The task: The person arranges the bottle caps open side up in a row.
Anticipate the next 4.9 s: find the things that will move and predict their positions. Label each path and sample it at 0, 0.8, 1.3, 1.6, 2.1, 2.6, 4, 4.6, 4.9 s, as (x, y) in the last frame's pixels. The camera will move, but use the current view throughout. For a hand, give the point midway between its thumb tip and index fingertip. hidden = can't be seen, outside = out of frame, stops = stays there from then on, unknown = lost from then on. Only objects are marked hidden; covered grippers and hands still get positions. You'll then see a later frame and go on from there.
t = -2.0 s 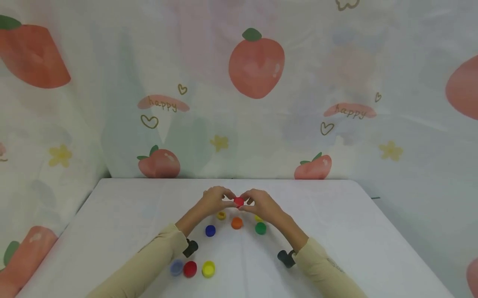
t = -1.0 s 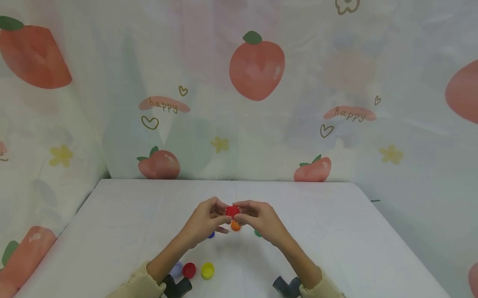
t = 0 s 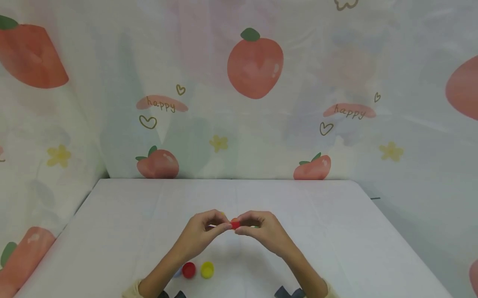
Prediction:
pinkish-red bottle cap: (235, 223) (226, 246) (224, 258) (225, 262) (226, 266) stops
left hand: (239, 225) (235, 244) (234, 257) (234, 261) (235, 266) (235, 258) (230, 240) (226, 234) (227, 225)
right hand: (243, 226) (234, 247) (234, 259) (235, 263) (236, 267) (238, 263) (253, 233) (258, 227) (258, 221)

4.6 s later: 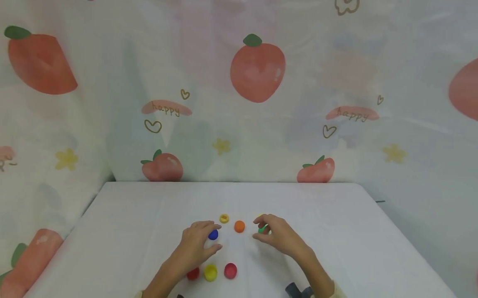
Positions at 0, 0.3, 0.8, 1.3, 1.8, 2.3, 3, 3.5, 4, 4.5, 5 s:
orange bottle cap: (239, 226) (239, 226) (239, 226) (239, 226) (239, 225) (240, 223) (238, 215) (237, 212) (241, 220) (243, 238) (245, 253)
left hand: (230, 236) (231, 227) (238, 221) (246, 225) (246, 225) (247, 225) (247, 211) (246, 211) (246, 219) (250, 240) (251, 253)
right hand: (261, 230) (262, 224) (252, 225) (252, 226) (251, 228) (249, 227) (246, 218) (245, 215) (248, 223) (253, 239) (254, 254)

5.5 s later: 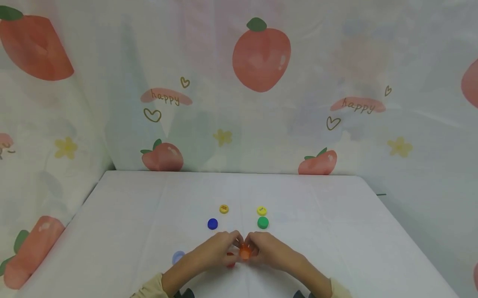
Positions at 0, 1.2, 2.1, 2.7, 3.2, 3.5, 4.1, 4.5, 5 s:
dark blue bottle cap: (213, 223) (213, 223) (212, 224) (212, 221) (215, 214) (221, 215) (238, 215) (243, 222) (249, 227)
left hand: (251, 252) (213, 219) (218, 225) (219, 220) (224, 212) (230, 211) (247, 215) (250, 222) (255, 228)
right hand: (254, 254) (243, 219) (224, 223) (224, 221) (225, 216) (233, 213) (249, 218) (252, 224) (256, 226)

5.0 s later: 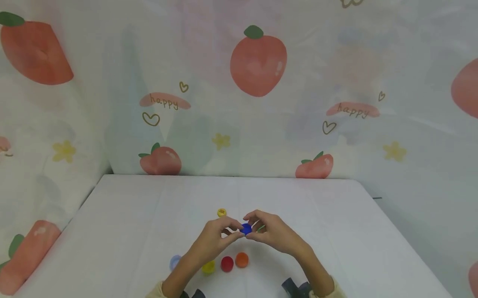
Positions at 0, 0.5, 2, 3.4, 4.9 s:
dark blue bottle cap: (246, 229) (252, 244) (255, 258) stops
left hand: (253, 231) (260, 241) (264, 262) (222, 212) (226, 213)
right hand: (253, 229) (261, 245) (265, 259) (243, 211) (232, 214)

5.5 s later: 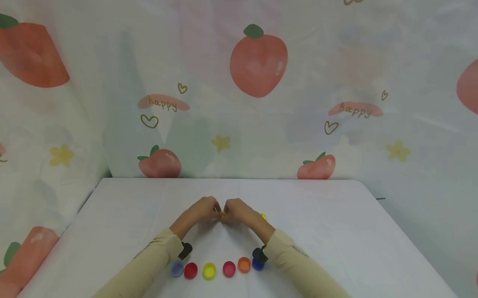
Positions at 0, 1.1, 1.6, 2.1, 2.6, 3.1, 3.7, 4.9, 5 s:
golden yellow bottle cap: (223, 215) (227, 207) (239, 216) (260, 236) (273, 251) (274, 260) stops
left hand: (229, 214) (235, 207) (247, 217) (264, 234) (276, 248) (281, 261) (278, 260) (266, 232) (266, 232)
right hand: (233, 216) (237, 210) (248, 221) (269, 238) (282, 251) (282, 260) (282, 264) (274, 231) (274, 231)

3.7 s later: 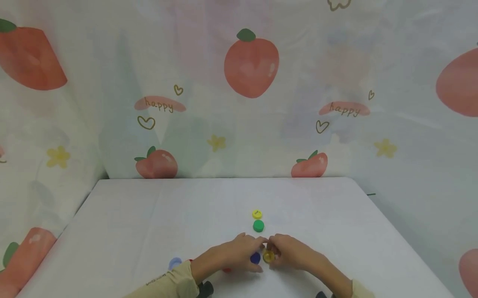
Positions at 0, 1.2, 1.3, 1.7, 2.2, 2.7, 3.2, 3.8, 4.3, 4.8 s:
green bottle cap: (258, 226) (258, 227) (259, 227) (259, 227) (260, 226) (257, 221) (259, 224) (271, 231) (283, 245) (283, 254)
left hand: (273, 254) (261, 228) (262, 228) (263, 229) (265, 228) (263, 220) (264, 223) (275, 232) (285, 242) (286, 250)
right hand: (277, 257) (269, 227) (269, 227) (269, 228) (270, 228) (267, 224) (269, 225) (278, 233) (287, 244) (289, 253)

